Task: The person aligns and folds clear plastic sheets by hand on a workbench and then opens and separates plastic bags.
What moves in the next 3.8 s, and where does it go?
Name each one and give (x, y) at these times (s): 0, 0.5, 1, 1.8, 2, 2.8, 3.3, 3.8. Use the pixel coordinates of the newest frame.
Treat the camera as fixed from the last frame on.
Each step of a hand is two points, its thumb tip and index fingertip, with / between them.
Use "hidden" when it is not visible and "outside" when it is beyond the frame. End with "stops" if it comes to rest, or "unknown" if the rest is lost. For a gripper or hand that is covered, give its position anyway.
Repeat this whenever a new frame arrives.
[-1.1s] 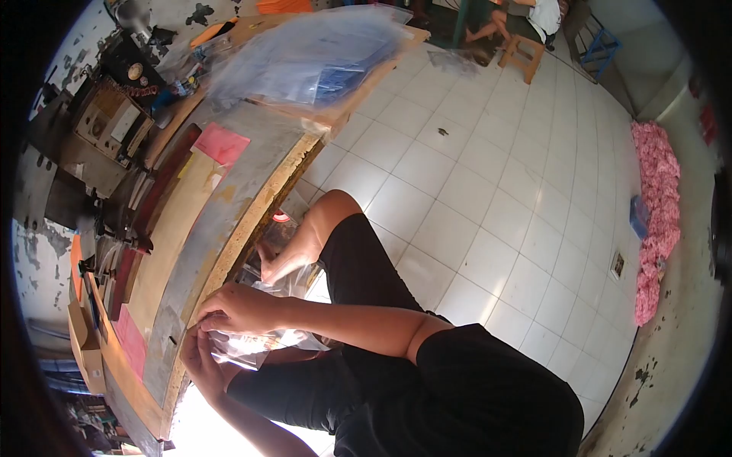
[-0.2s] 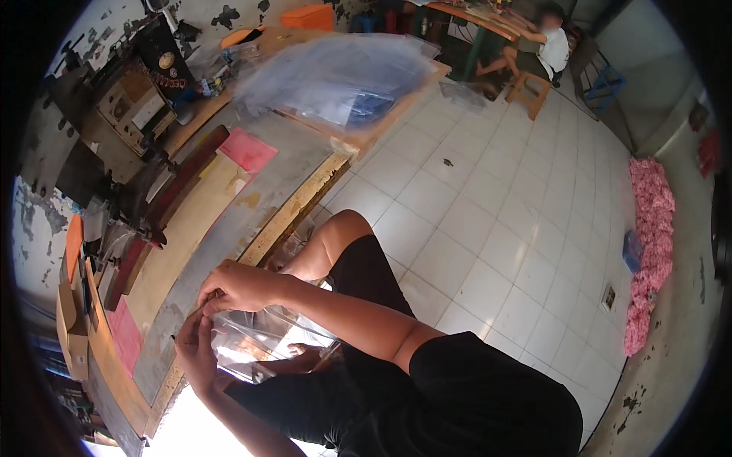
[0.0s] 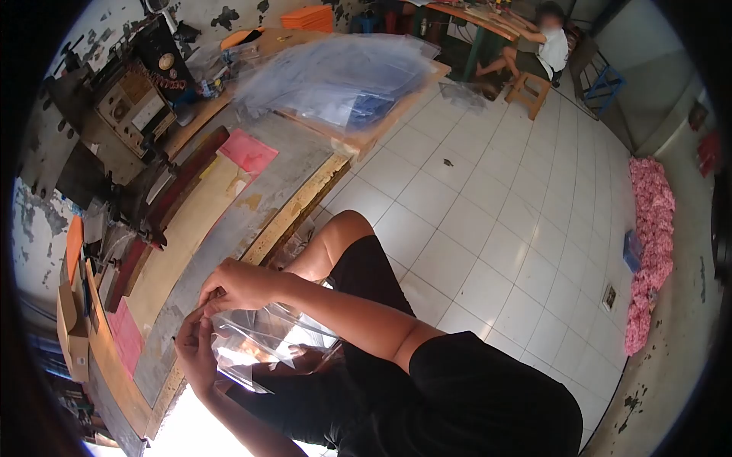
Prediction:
clear plastic bag: (270, 334) (270, 335) (274, 340) (266, 347) (268, 343) (329, 223) (341, 228) (325, 252)
left hand: (204, 318)/(207, 308) (204, 317)/(208, 308) (205, 317)/(208, 306) (205, 320)/(207, 310) (204, 318)/(205, 308) (254, 186)/(258, 193) (291, 175)/(291, 178) (274, 191)/(277, 194)
right hand: (210, 315)/(206, 304) (208, 314)/(207, 303) (208, 314)/(207, 304) (205, 317)/(207, 310) (207, 316)/(206, 306) (378, 238)/(375, 244) (379, 261)/(384, 260) (362, 289)/(363, 288)

